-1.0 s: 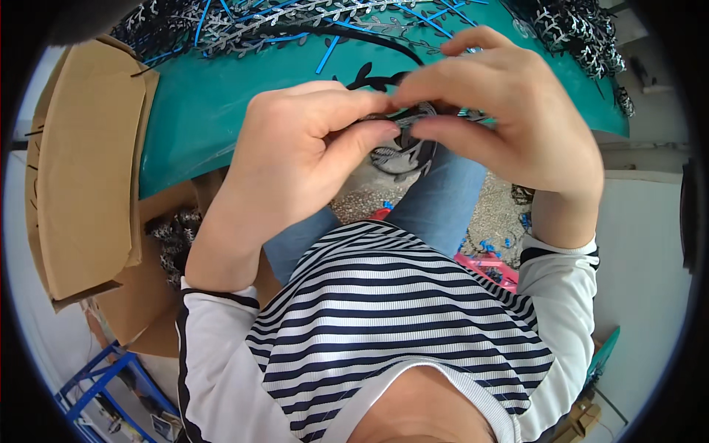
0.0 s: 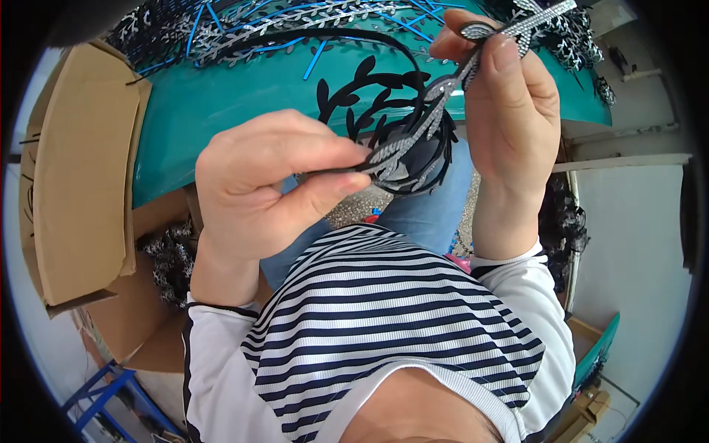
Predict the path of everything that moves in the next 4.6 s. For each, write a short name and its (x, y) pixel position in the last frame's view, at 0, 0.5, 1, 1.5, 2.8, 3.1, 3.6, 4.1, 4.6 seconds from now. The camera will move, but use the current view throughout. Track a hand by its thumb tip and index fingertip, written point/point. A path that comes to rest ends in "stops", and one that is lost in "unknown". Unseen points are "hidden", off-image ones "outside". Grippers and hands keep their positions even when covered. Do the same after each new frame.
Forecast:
coiled black and silver leaf-patterned strap: (408, 135) (421, 137) (397, 103) (398, 111) (378, 124) (337, 84) outside (419, 1) outside
left hand: (361, 183)/(360, 157) (357, 181)/(368, 157) (389, 141)/(370, 105) (386, 147)/(373, 121) (331, 157)/(322, 144) (319, 58)/(304, 62) outside outside outside
right hand: (509, 54)/(467, 23) (457, 72)/(414, 48) (455, 72)/(422, 40) (496, 86)/(453, 50) (423, 27)/(402, 39) (460, 6)/outside outside (450, 12)/(445, 6) (394, 9)/outside

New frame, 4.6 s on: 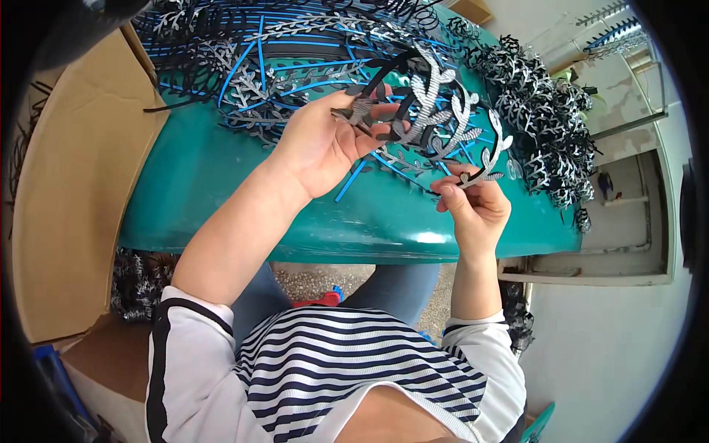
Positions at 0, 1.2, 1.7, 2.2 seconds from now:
coiled black and silver leaf-patterned strap: (430, 116) (531, 124) (531, 82) hidden
left hand: (356, 95)/(380, 95) (368, 144)/(375, 136) (374, 165)/(380, 156) (398, 164)/(404, 155)
right hand: (449, 185)/(452, 170) (537, 162)/(529, 153) (551, 85)/(546, 85) (454, 104)/(455, 100)

